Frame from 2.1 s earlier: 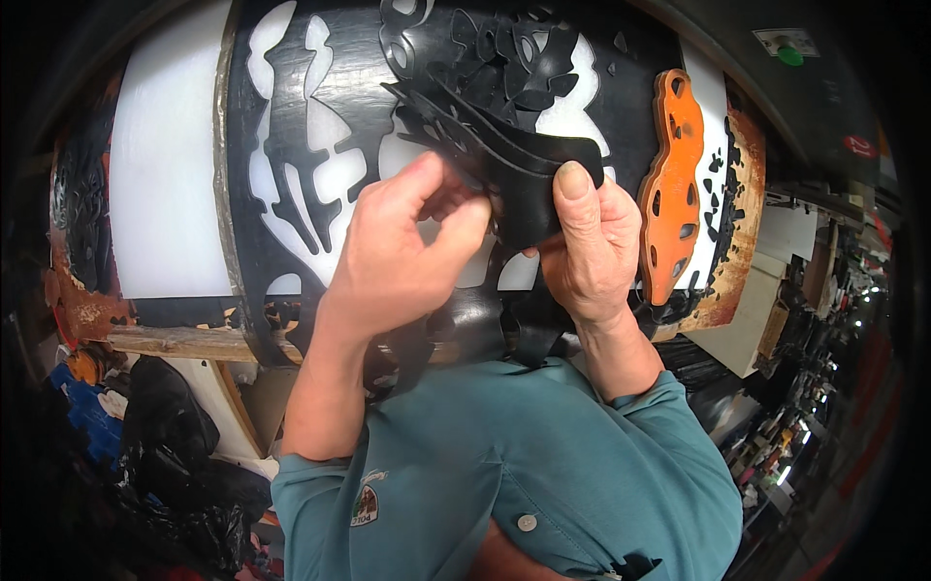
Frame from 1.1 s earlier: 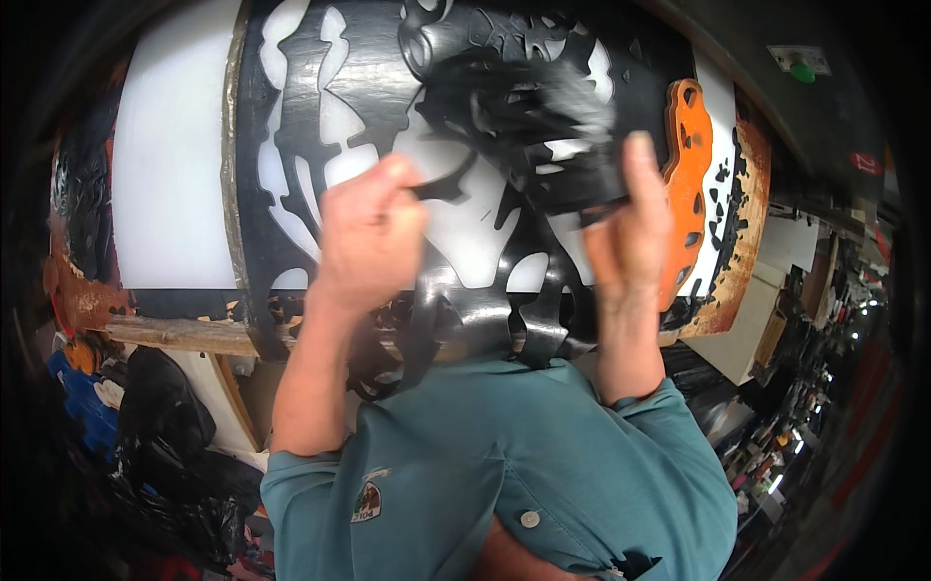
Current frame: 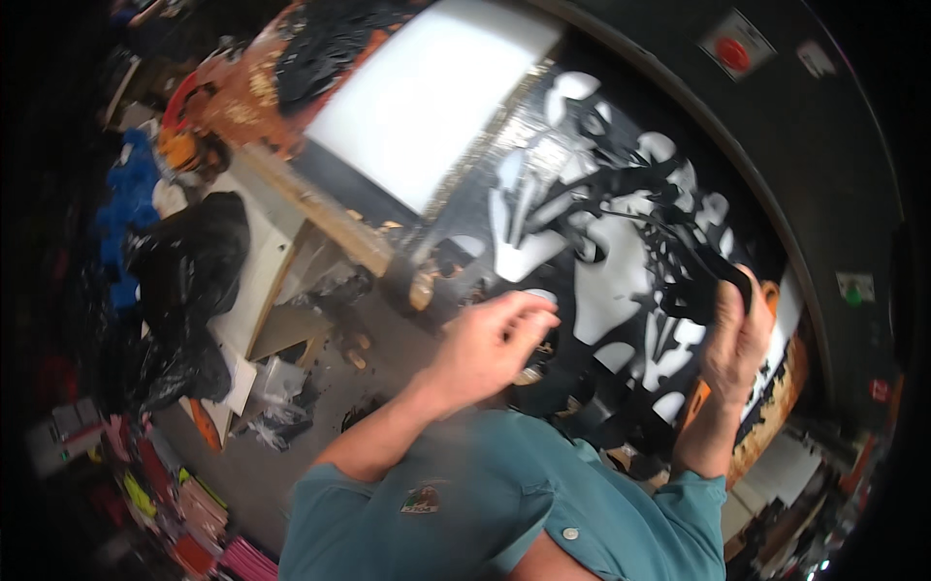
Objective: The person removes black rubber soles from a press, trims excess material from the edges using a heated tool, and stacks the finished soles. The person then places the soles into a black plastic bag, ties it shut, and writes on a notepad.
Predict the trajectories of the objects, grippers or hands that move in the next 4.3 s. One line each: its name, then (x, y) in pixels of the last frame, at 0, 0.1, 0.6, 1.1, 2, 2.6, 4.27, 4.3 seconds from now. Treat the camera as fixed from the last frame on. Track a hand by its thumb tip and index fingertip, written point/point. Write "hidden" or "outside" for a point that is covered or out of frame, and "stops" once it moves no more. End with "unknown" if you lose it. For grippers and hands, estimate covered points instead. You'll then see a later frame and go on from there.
small bunch of black rubber cutouts: (684, 244) (696, 240) outside (299, 30) hidden hidden hidden hidden
large stack of black rubber cutouts: (327, 44) (327, 44) (327, 44) (327, 44) (320, 30) (284, 52) (192, 105) (197, 103)
left hand: (537, 318)/(546, 307) (551, 329)/(559, 315) (360, 272)/(378, 263) (266, 165)/(279, 159) (302, 70)/(314, 74) (270, 106)/(271, 91) (171, 143)/(177, 108) (173, 143)/(181, 105)
right hand: (717, 284)/(715, 281) (748, 275)/(735, 274) unknown

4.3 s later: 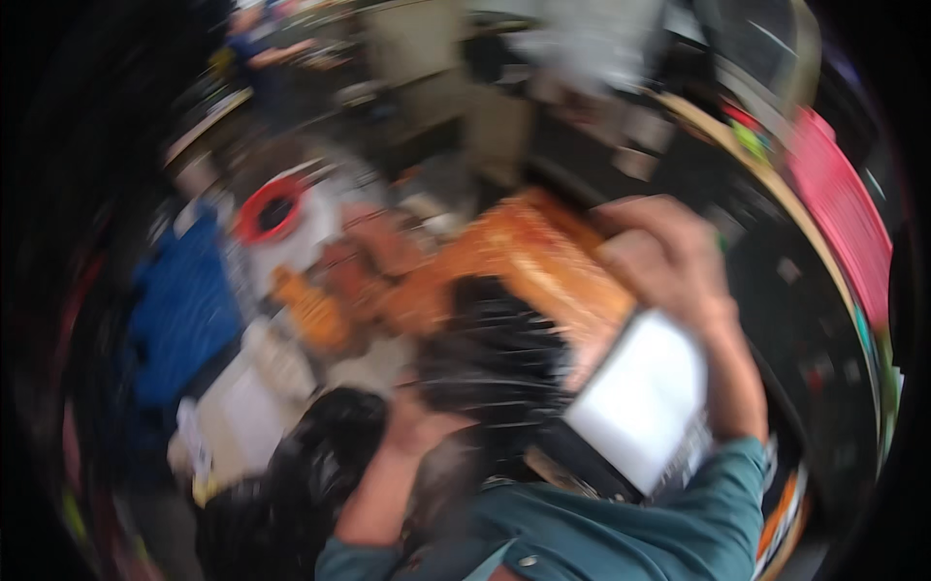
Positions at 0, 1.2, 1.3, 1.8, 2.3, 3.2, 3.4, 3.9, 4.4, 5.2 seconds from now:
large stack of black rubber cutouts: (492, 363) outside outside outside outside outside outside outside outside outside
green air gun with metal nozzle: hidden (558, 299) (484, 343) outside outside outside outside outside outside outside
left hand: (481, 419)/(474, 358) outside/(310, 577) outside outside outside outside outside outside outside outside
right hand: (546, 395)/(511, 313) (540, 323)/(535, 271) (482, 385)/(466, 334) outside outside outside outside outside outside outside

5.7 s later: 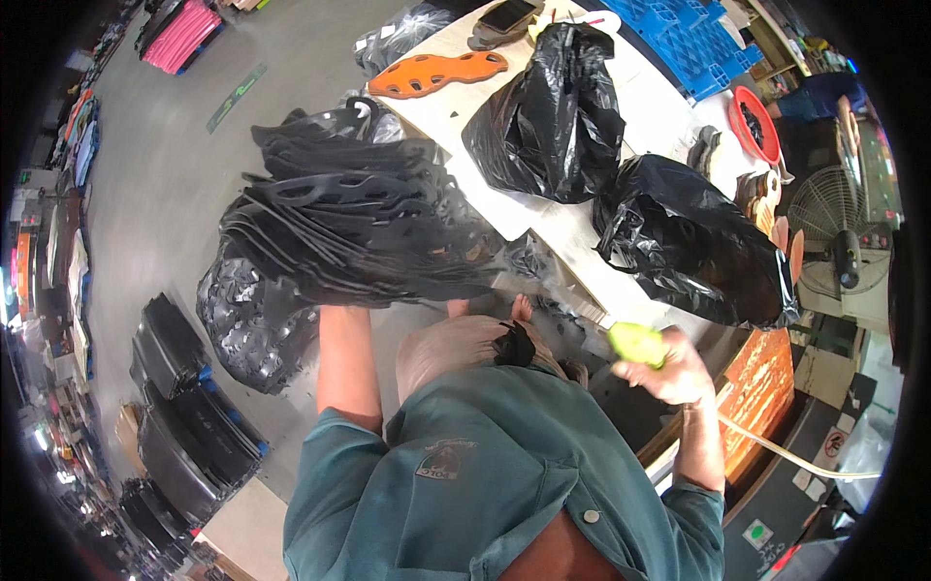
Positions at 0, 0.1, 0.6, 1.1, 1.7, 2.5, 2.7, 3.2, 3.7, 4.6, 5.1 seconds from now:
large stack of black rubber cutouts: (356, 218) (341, 229) (299, 267) (390, 326) (444, 385) (331, 296) (324, 256) (327, 241) (332, 242) (342, 255) (453, 345)
green air gun with metal nozzle: (637, 344) (645, 335) (652, 305) (683, 306) (676, 338) (604, 330) (598, 344) (616, 336) (608, 345) (632, 331) (681, 330)
left hand: (318, 203)/(374, 189) (310, 212)/(367, 196) (279, 250)/(339, 224) (345, 289)/(398, 275) (415, 405)/(475, 354) (296, 270)/(334, 256) (281, 252)/(319, 233) (273, 242)/(312, 216) (281, 246)/(315, 218) (294, 241)/(325, 219) (417, 352)/(462, 310)
right hand: (620, 362)/(618, 342) (618, 367)/(614, 345) (618, 348)/(614, 324) (663, 348)/(648, 309) (671, 370)/(665, 342) (593, 358)/(586, 338) (595, 363)/(583, 338) (597, 373)/(584, 342) (599, 369)/(589, 341) (609, 361)/(605, 329) (672, 358)/(682, 332)

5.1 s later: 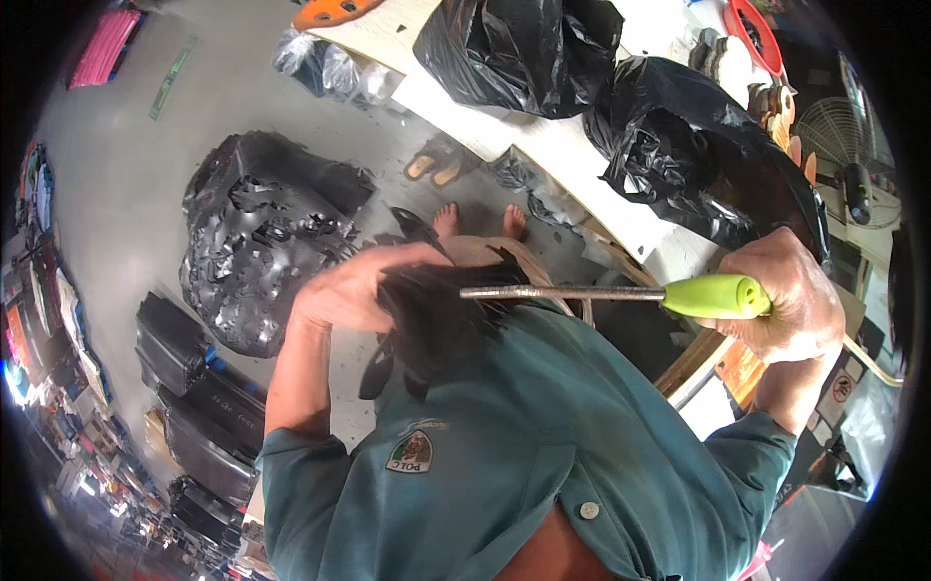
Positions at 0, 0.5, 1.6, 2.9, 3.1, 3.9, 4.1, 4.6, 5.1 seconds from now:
large stack of black rubber cutouts: (436, 312) (440, 331) (442, 318) (227, 69) (228, 74) (224, 111) (205, 116) (218, 200) (159, 248)
green air gun with metal nozzle: (714, 296) (699, 272) (693, 282) (584, 287) (576, 299) (572, 266) (608, 246) (592, 250) (613, 229)
left hand: (397, 329)/(442, 266) (412, 366)/(465, 275) (407, 351)/(463, 279) (103, 161)/(124, 95) (122, 136)/(133, 87) (104, 174)/(120, 113) (120, 199)/(128, 125) (157, 222)/(157, 154) (155, 253)/(155, 186)
right hand: (703, 332)/(714, 297) (687, 304)/(675, 276) (691, 312)/(678, 276) (602, 331)/(597, 305) (603, 320)/(603, 298) (594, 298)/(599, 274) (623, 284)/(618, 247) (622, 277)/(610, 242) (615, 294)/(606, 259)

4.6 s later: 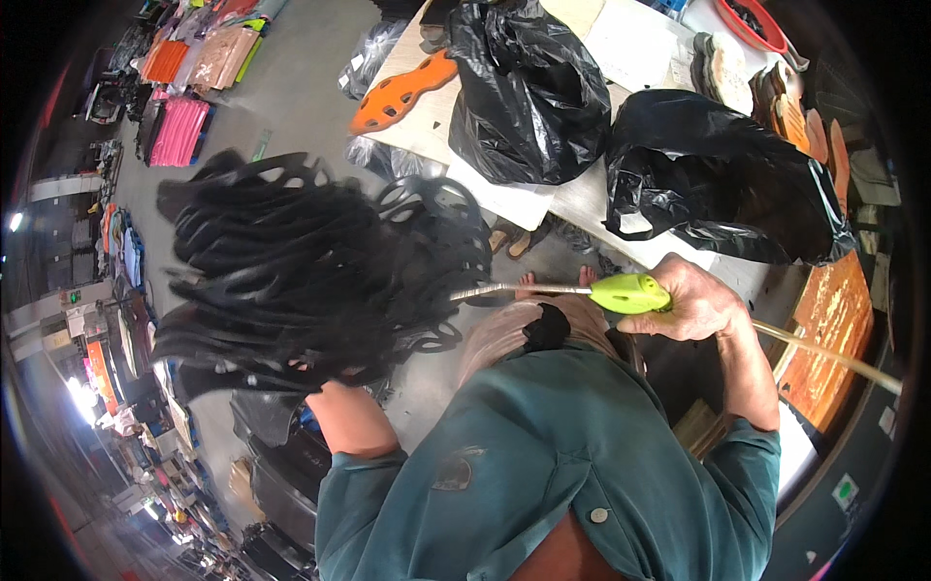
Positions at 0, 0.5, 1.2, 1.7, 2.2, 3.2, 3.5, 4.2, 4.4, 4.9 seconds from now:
large stack of black rubber cutouts: (305, 276) (265, 303) (361, 271) (375, 331) (371, 378) (396, 354) (495, 288) (653, 221) (663, 228) (709, 239)
green air gun with metal nozzle: (628, 293) (645, 270) (685, 250) (703, 292) (660, 359) (628, 348) (753, 330) stops
left hand: (265, 287)/(261, 245) (263, 305)/(261, 265) (284, 295)/(289, 259) (334, 285)/(356, 259) (326, 365)/(336, 353) (369, 330)/(380, 327) (462, 227)/(488, 240) (656, 223)/(644, 182) (680, 203)/(642, 165) (738, 209)/(709, 202)
right hand: (629, 310)/(614, 281) (627, 327)/(613, 297) (643, 332)/(640, 288) (673, 331)/(670, 280) (649, 384)/(636, 359) (635, 364)/(648, 345) (584, 396)/(634, 244) (675, 244)/(645, 225) (682, 247)/(655, 229) (697, 290)/(686, 245)

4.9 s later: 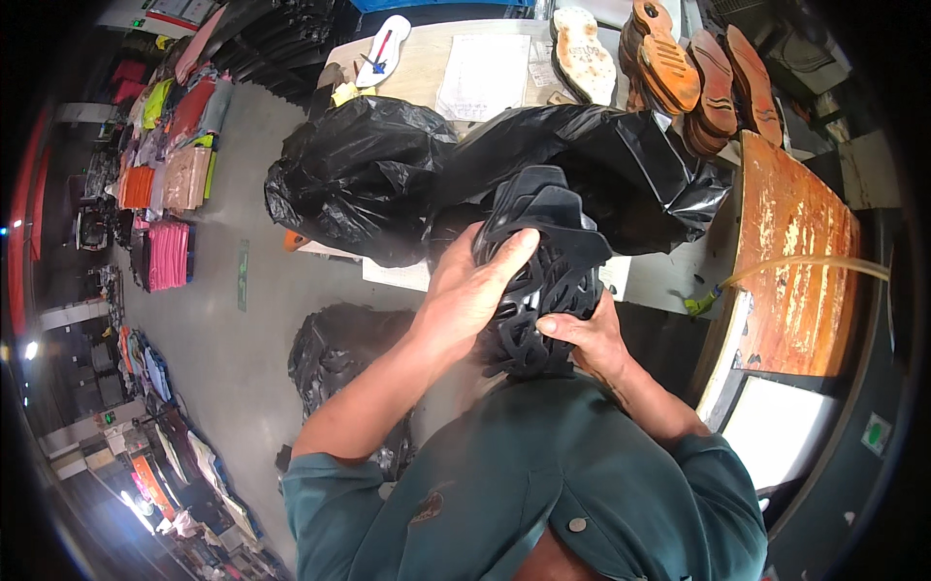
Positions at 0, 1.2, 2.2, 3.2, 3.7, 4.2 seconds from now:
large stack of black rubber cutouts: (538, 269) (572, 294) (538, 294) (479, 276) (528, 307) (526, 295)
black plastic bag: (589, 167) (571, 172) (577, 168) (576, 184) (578, 189) (570, 186)
left hand: (534, 235)/(529, 230) (450, 264)/(537, 249) (506, 216)/(492, 150) (501, 125)/(478, 148) (470, 195)/(453, 197) (472, 185)/(484, 178)
right hand: (539, 323)/(538, 275) (564, 360)/(574, 300) (536, 342)/(552, 297) (485, 305)/(476, 293) (572, 259)/(547, 255) (581, 245)/(575, 247)

